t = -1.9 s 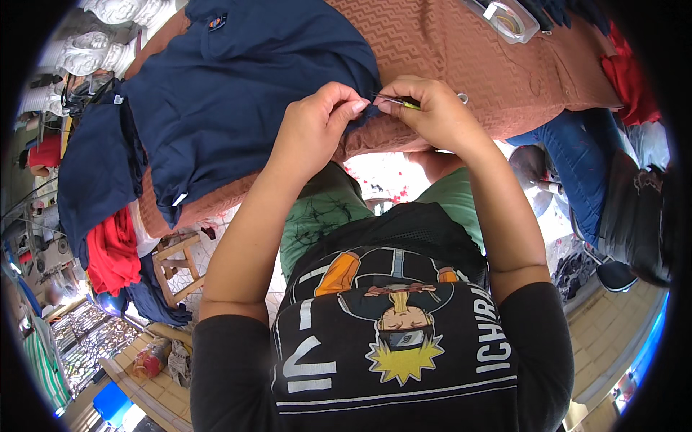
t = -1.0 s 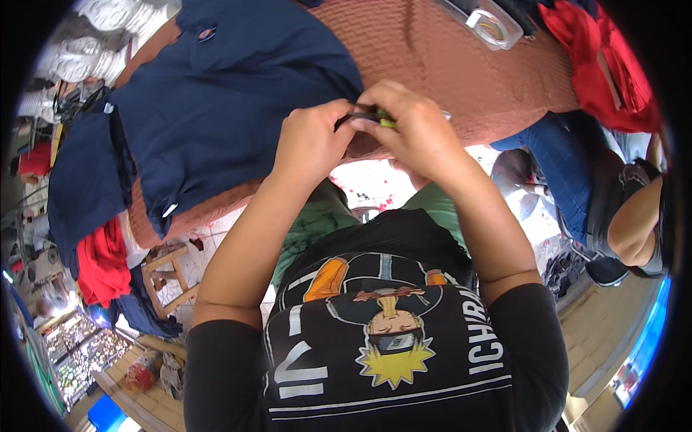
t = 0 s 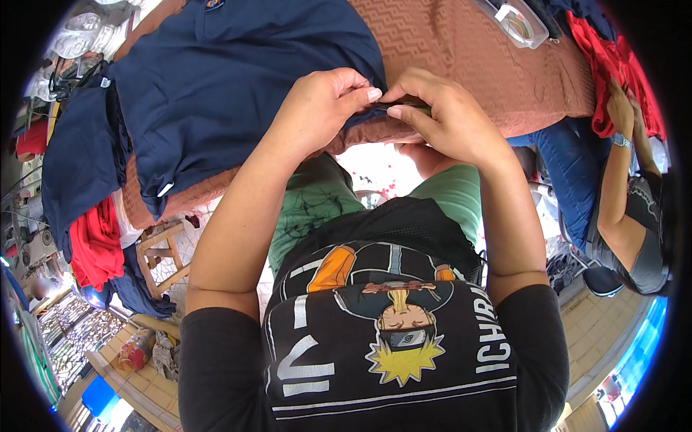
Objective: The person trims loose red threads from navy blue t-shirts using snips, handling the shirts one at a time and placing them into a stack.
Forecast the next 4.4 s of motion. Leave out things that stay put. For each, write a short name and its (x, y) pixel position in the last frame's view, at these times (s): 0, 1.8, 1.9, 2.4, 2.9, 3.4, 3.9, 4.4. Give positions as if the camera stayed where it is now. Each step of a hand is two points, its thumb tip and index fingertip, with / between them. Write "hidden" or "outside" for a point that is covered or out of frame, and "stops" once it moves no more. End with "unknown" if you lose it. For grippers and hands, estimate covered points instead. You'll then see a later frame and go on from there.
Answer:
yellow-green thread snips: (409, 105) (430, 120) (419, 123) (421, 112) (416, 115) (404, 123) (409, 124) (409, 127)
left hand: (372, 93)/(364, 97) (339, 233)/(325, 219) (357, 163)/(353, 149) (360, 102)/(366, 99) (363, 119)/(364, 137) (335, 148)/(338, 131) (350, 156)/(342, 132) (331, 223)/(325, 213)
right hand: (399, 110)/(395, 97) (412, 128)/(415, 102) (395, 123)/(403, 107) (397, 113)/(405, 100) (401, 118)/(403, 98) (390, 128)/(377, 106) (393, 130)/(382, 108) (394, 134)/(384, 111)

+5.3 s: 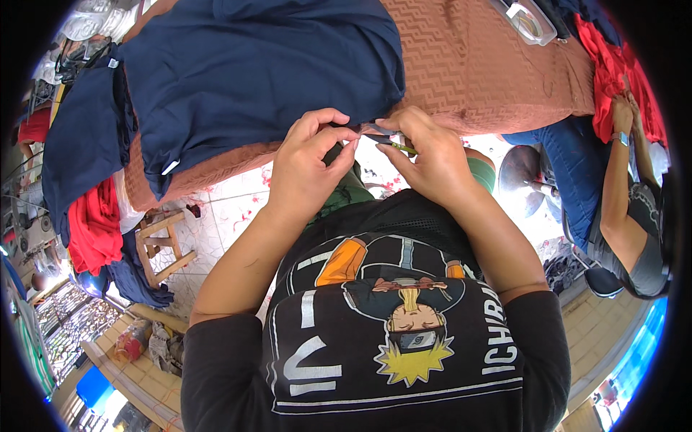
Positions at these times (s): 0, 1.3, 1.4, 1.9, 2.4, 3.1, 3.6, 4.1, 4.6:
navy blue t-shirt with logo tag: (257, 67) (232, 70) (232, 70) (236, 40) (245, 43) (227, 59) (245, 11) outside (288, 25)
yellow-green thread snips: (394, 141) (439, 219) (535, 114) (413, 58) (444, 67) (385, 46) outside hidden (503, 21)
left hand: (350, 145)/(351, 135) (412, 43)/(434, 34) (379, 48)/(407, 42) (380, 64)/(389, 56) (378, 103)/(376, 87) (222, 37)/(215, 30) outside/(220, 1) unknown
right hand: (384, 148)/(386, 126) (454, 219)/(422, 199) (547, 142)/(532, 113) (393, 64)/(402, 85) (426, 36)/(420, 61) (371, 50)/(367, 18) outside unknown

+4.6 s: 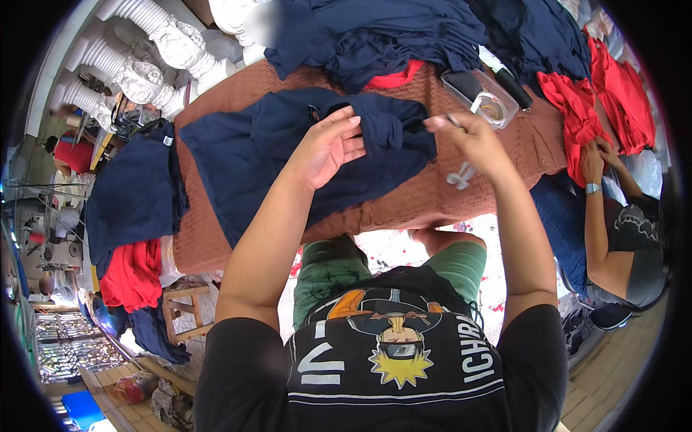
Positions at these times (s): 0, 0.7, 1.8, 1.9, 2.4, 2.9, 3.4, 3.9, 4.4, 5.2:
navy blue t-shirt with logo tag: (308, 157) (319, 156) (328, 167) (325, 168) (323, 173) (319, 171) (319, 171) (319, 173) stops
yellow-green thread snips: (458, 123) (524, 129) (518, 135) (564, 127) (481, 157) (392, 206) (393, 199) (393, 195) (397, 198) (383, 195)
left hand: (351, 115)/(365, 109) (319, 230)/(310, 208) (233, 170)/(230, 156) (212, 154)/(216, 139) (309, 182)/(311, 171) (356, 209)/(355, 196) (365, 202)/(366, 189) (366, 204)/(363, 201) (364, 198)/(364, 197) (356, 191)/(359, 189)
right hand: (434, 122)/(431, 128) (508, 123)/(507, 126) (503, 128)/(505, 129) (540, 112)/(536, 114) (457, 149)/(454, 145) (372, 213)/(371, 200) (373, 200)/(375, 192) (380, 201)/(384, 184) (388, 207)/(388, 197) (362, 205)/(370, 195)

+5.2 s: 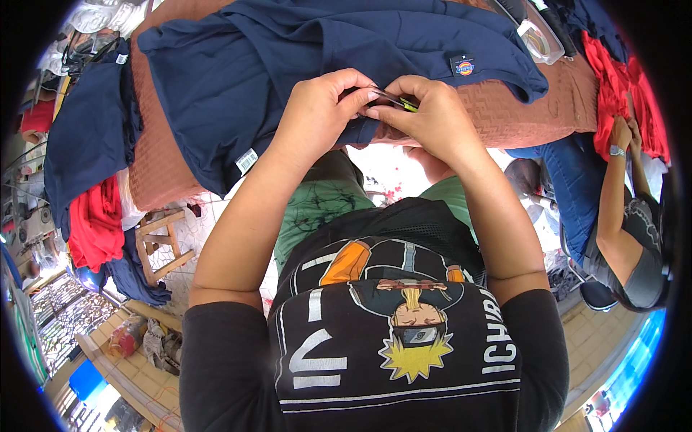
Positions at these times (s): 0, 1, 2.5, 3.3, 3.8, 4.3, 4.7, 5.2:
yellow-green thread snips: (402, 103) (426, 110) (403, 98) (393, 104) stops
left hand: (365, 92)/(368, 91) (376, 100)/(375, 99) (348, 110)/(343, 99) (354, 92)/(352, 91) stops
right hand: (373, 111)/(382, 100) (416, 119)/(412, 102) (383, 100)/(383, 89) (383, 113)/(379, 99) (384, 112)/(381, 98) (384, 113)/(381, 99) (381, 115)/(380, 99) (387, 114)/(382, 99)

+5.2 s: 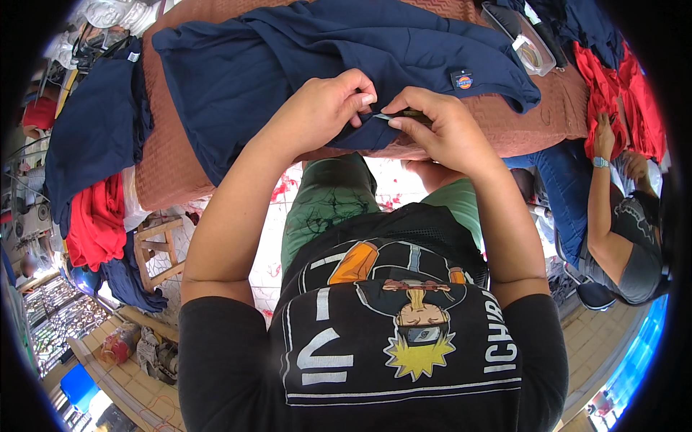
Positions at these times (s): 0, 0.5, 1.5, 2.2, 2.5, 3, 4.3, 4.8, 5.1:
yellow-green thread snips: (404, 116) (420, 107) (407, 133) (418, 104) (433, 100) (424, 101) (433, 113) (462, 190) (399, 140)
left hand: (367, 99)/(364, 99) (343, 139)/(321, 151) (361, 104)/(362, 104) (376, 124)/(373, 108) (378, 130)/(374, 124) (373, 115)/(372, 118) (359, 162)/(351, 163) (316, 193)/(312, 174) (341, 134)/(342, 123)
right hand: (396, 122)/(392, 108) (408, 114)/(407, 98) (385, 139)/(391, 130) (385, 105)/(384, 106) (401, 84)/(396, 87) (404, 107)/(406, 92) (418, 125)/(419, 108) (436, 205)/(420, 182) (383, 155)/(377, 139)

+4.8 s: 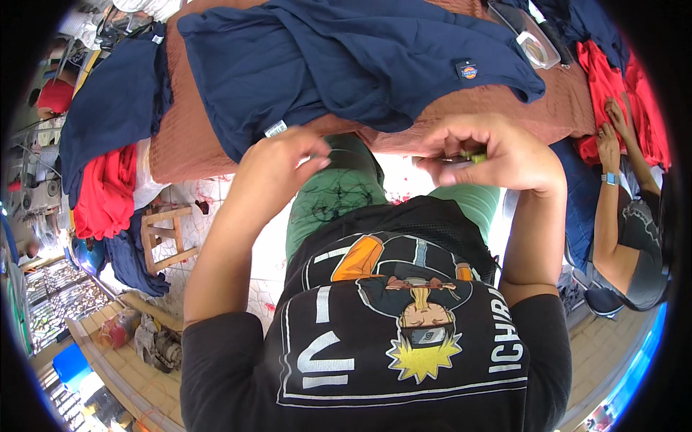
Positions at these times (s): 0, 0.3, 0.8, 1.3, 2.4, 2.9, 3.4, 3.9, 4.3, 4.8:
navy blue t-shirt with logo tag: (335, 58) (331, 61) (321, 60) (324, 61) (324, 61) (324, 61) (321, 63) (341, 56) stops
yellow-green thread snips: (467, 159) (407, 117) (385, 107) (391, 102) (410, 109) (401, 122) (429, 100) (459, 77) (534, 109) (478, 89)
left hand: (325, 166)/(322, 148) (352, 111)/(353, 100) (343, 93)/(343, 92) (341, 130)/(333, 125) (351, 147)/(336, 141) (353, 130)/(351, 127) (353, 139)/(350, 132) outside (494, 412)/(519, 393) (557, 373)/(559, 360)
right hand: (442, 175)/(426, 151) (392, 131)/(386, 116) (372, 111)/(379, 99) (380, 106)/(389, 97) (399, 118)/(401, 96) (397, 128)/(394, 116) unknown

